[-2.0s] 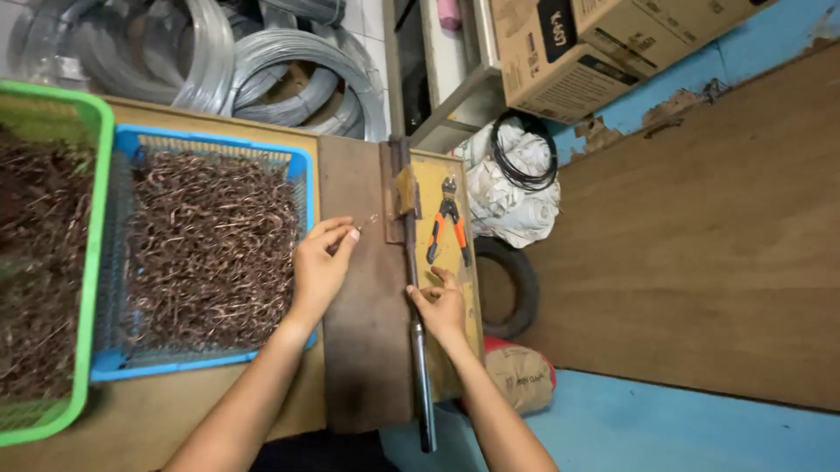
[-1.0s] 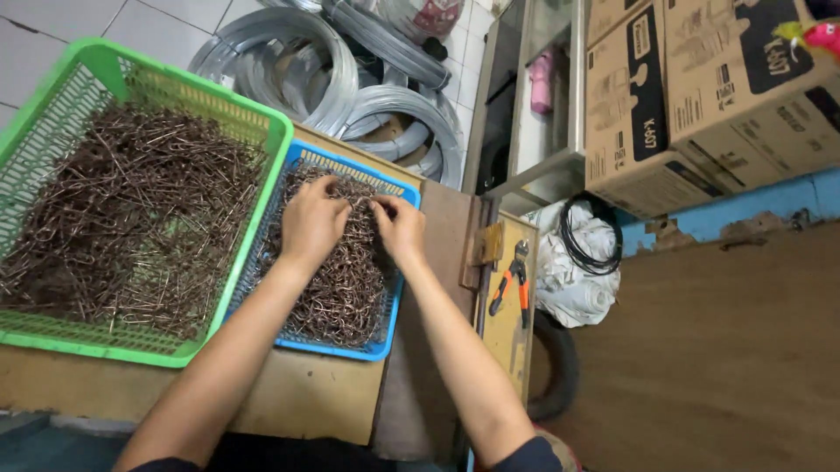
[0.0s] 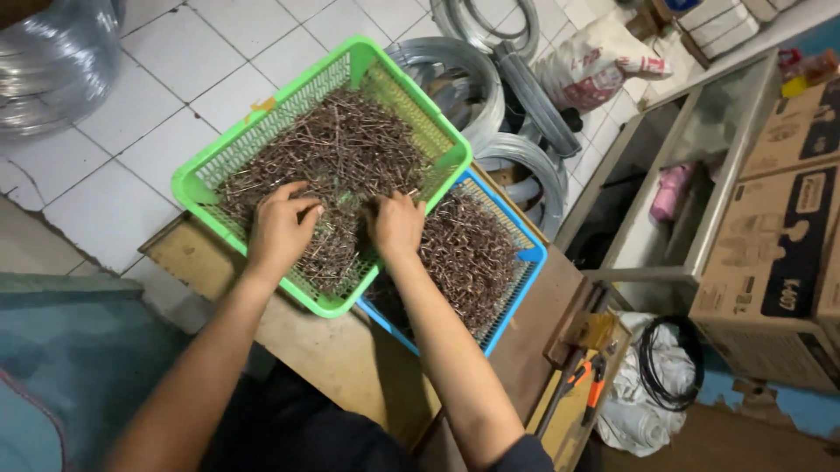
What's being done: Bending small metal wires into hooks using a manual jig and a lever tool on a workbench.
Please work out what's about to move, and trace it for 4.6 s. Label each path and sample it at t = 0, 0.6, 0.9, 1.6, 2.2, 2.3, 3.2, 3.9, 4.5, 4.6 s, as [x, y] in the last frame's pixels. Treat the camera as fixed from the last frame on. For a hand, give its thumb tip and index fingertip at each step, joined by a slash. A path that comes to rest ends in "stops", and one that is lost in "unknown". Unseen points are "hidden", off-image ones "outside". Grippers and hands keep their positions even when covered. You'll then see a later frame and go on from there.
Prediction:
long steel bending lever: [553, 404] [553, 404] [553, 404] [541, 429] [600, 446] [603, 446] [591, 442] [580, 442] [567, 436] [559, 430]
small copper-colored wire pieces: hidden [413, 248] [502, 346] [571, 345] [561, 326] [557, 323] [585, 332] [581, 329] [583, 337] [585, 335]
left hand: [318, 210]/[318, 204] [394, 247]/[393, 218] [495, 344]/[504, 341] [560, 341]/[560, 340] [548, 317]/[548, 316] [546, 313]/[548, 307] [579, 329]/[575, 327] [575, 323]/[571, 323] [580, 335]/[577, 334] [580, 333]/[579, 332]
right hand: [364, 214]/[375, 205] [432, 252]/[433, 247] [506, 346]/[501, 345] [542, 423]/[551, 429] [601, 438]/[609, 443] [603, 439]/[609, 444] [593, 436]/[598, 442] [582, 436]/[587, 440] [570, 434]/[576, 439] [559, 427]/[567, 434]

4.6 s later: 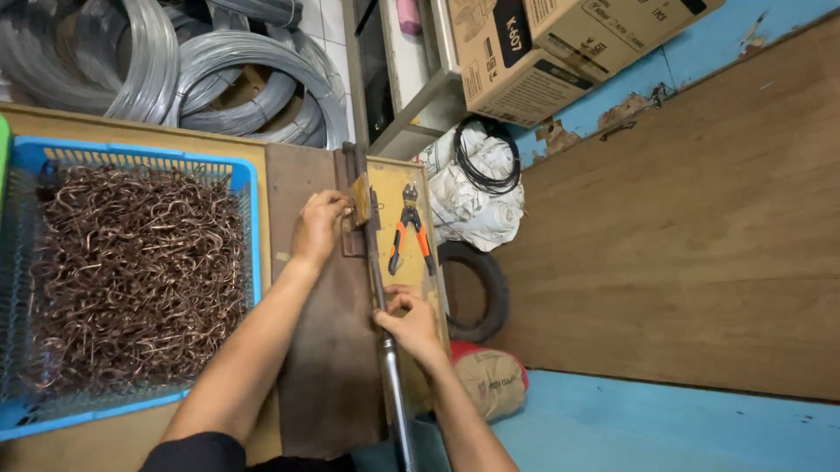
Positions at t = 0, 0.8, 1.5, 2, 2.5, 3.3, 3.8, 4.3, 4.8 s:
long steel bending lever: [383, 315] [382, 312] [382, 310] [379, 309] [380, 309] [378, 307] [386, 305] [412, 294] [403, 309]
small copper-colored wire pieces: [356, 210] [357, 207] [359, 208] [357, 207] [359, 208] [359, 210] [357, 217] [355, 229] [341, 246]
left hand: [350, 212]/[350, 211] [354, 210]/[353, 204] [355, 210]/[353, 213] [357, 211]/[354, 213] [356, 208]/[356, 210] [359, 210]/[357, 213] [355, 218]/[355, 218] [353, 233]/[354, 228] [340, 246]/[339, 244]
right hand: [377, 315]/[389, 314] [384, 271]/[357, 321] [380, 275]/[367, 322] [376, 278]/[362, 323] [377, 279]/[362, 324] [371, 289]/[374, 305] [377, 288]/[390, 296] [391, 267]/[401, 272] [387, 281]/[399, 284]

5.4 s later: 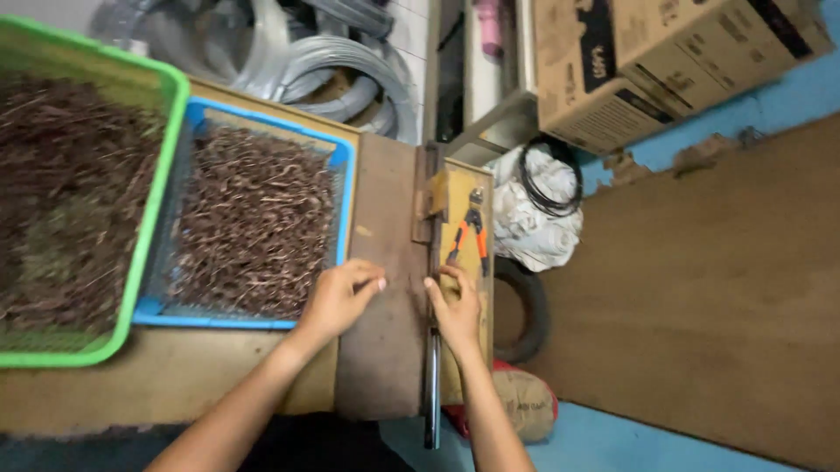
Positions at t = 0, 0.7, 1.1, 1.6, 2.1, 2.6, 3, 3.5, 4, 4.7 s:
long steel bending lever: [433, 304] [421, 276] [421, 276] [421, 276] [421, 276] [421, 276] [437, 302] [477, 292] [467, 293] [448, 293]
small copper-colored wire pieces: [387, 282] [187, 205] hidden hidden hidden hidden hidden hidden hidden hidden
small copper-colored wire pieces: hidden hidden hidden hidden [200, 211] [383, 208] [415, 198] [409, 206] [426, 201] [434, 199]
left hand: [379, 280]/[384, 276] [182, 228]/[180, 223] [116, 233]/[124, 227] [86, 236]/[86, 228] [164, 220]/[167, 208] [365, 213]/[364, 210] [402, 198]/[400, 196] [397, 202]/[395, 202] [417, 201]/[418, 200] [426, 194]/[429, 193]
right hand: [423, 281]/[433, 269] [188, 193]/[193, 181] [127, 180]/[135, 173] [100, 161]/[119, 160] [233, 200]/[239, 210] [443, 246]/[454, 244] [428, 305]/[436, 310] [468, 289]/[468, 297] [458, 292]/[458, 302] [442, 292]/[424, 300]

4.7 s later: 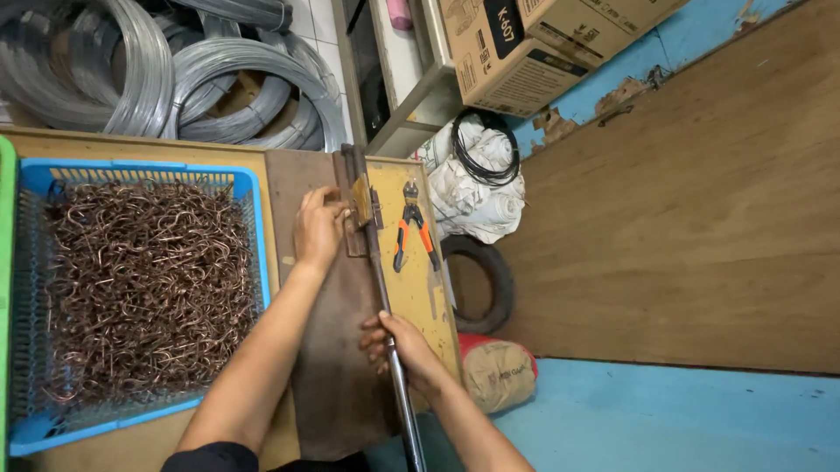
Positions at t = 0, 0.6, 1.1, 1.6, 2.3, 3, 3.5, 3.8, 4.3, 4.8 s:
long steel bending lever: [386, 315] [386, 312] [385, 306] [385, 306] [386, 306] [406, 300] [412, 293] [405, 302] [381, 312] [350, 328]
small copper-colored wire pieces: [356, 211] [356, 209] [358, 210] [357, 209] [356, 208] [357, 223] [357, 231] [356, 246] [286, 277] [106, 309]
left hand: [345, 208]/[348, 206] [350, 212]/[349, 208] [352, 213]/[352, 205] [359, 205]/[355, 210] [357, 213]/[352, 213] [356, 225]/[355, 221] [353, 232]/[353, 230] [349, 248]/[350, 244] [276, 299]/[277, 294] [91, 323]/[92, 317]
right hand: [381, 313]/[364, 326] [384, 264]/[379, 312] [379, 277]/[369, 320] [379, 274]/[366, 324] [381, 274]/[368, 319] [391, 276]/[401, 280] [396, 266]/[402, 270] [390, 278]/[398, 282] [371, 298]/[384, 300] [128, 301]/[110, 289]

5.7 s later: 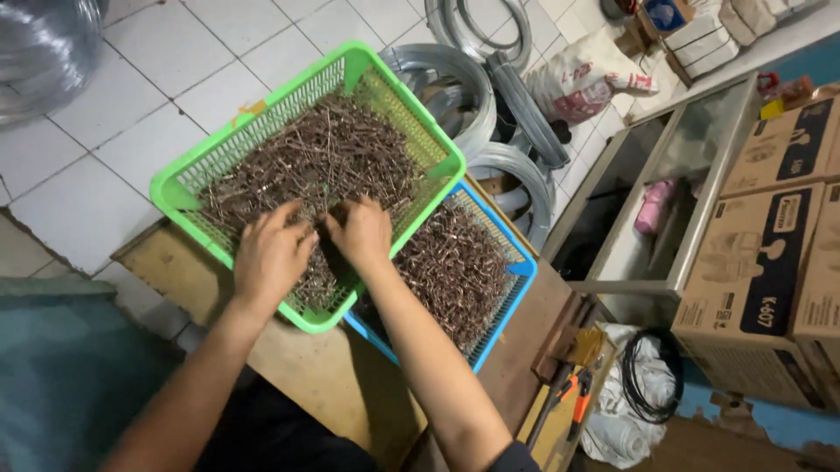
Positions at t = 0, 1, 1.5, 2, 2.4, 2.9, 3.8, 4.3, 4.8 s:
long steel bending lever: [539, 422] [539, 422] [539, 422] [535, 441] [590, 464] [590, 463] [588, 460] [562, 448] [568, 442]
small copper-colored wire pieces: hidden [400, 238] [526, 307] [562, 342] [551, 339] [551, 335] [570, 346] [576, 344] [577, 345]
left hand: [314, 239]/[309, 231] [391, 247]/[397, 242] [520, 301]/[519, 299] [552, 335]/[552, 332] [540, 330]/[538, 327] [536, 330]/[540, 321] [565, 344]/[563, 340] [573, 344]/[572, 343] [578, 346]/[576, 343]
right hand: [326, 218]/[340, 211] [405, 239]/[407, 240] [555, 387]/[559, 383] [523, 433]/[530, 444] [575, 453]/[579, 463] [574, 451]/[580, 459] [572, 451]/[577, 459] [546, 442]/[550, 450] [566, 434]/[530, 429]

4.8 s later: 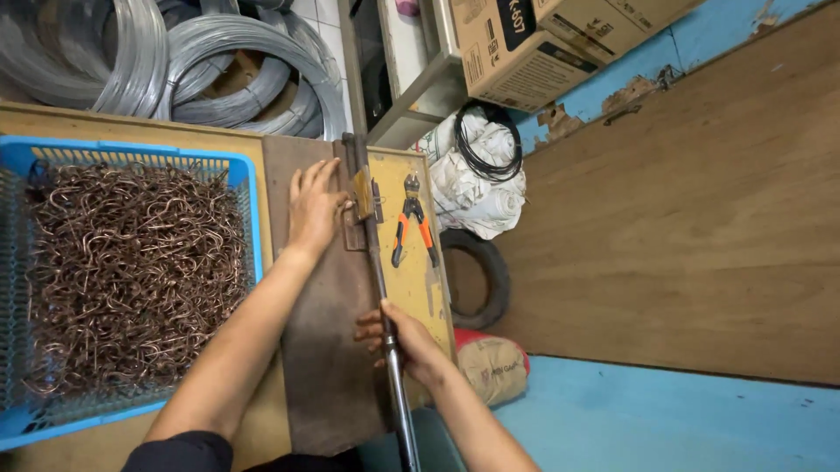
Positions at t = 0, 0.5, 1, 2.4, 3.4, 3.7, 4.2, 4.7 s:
long steel bending lever: [385, 308] [381, 306] [378, 297] [378, 299] [394, 312] [376, 316] [307, 341] [307, 341]
small copper-colored wire pieces: [352, 203] [355, 203] [353, 198] [350, 206] [336, 264] [285, 303] [156, 337] [100, 213]
left hand: [352, 205]/[350, 202] [357, 207]/[352, 207] [352, 203]/[350, 209] [352, 198]/[349, 201] [324, 263]/[326, 261] [277, 310]/[281, 306] [137, 348]/[148, 341] [80, 227]/[81, 224]
right hand: [383, 299]/[359, 319] [383, 273]/[374, 322] [379, 277]/[367, 321] [376, 295]/[371, 306] [390, 282]/[396, 291] [380, 305]/[381, 311] [177, 339]/[165, 315] [123, 206]/[128, 195]

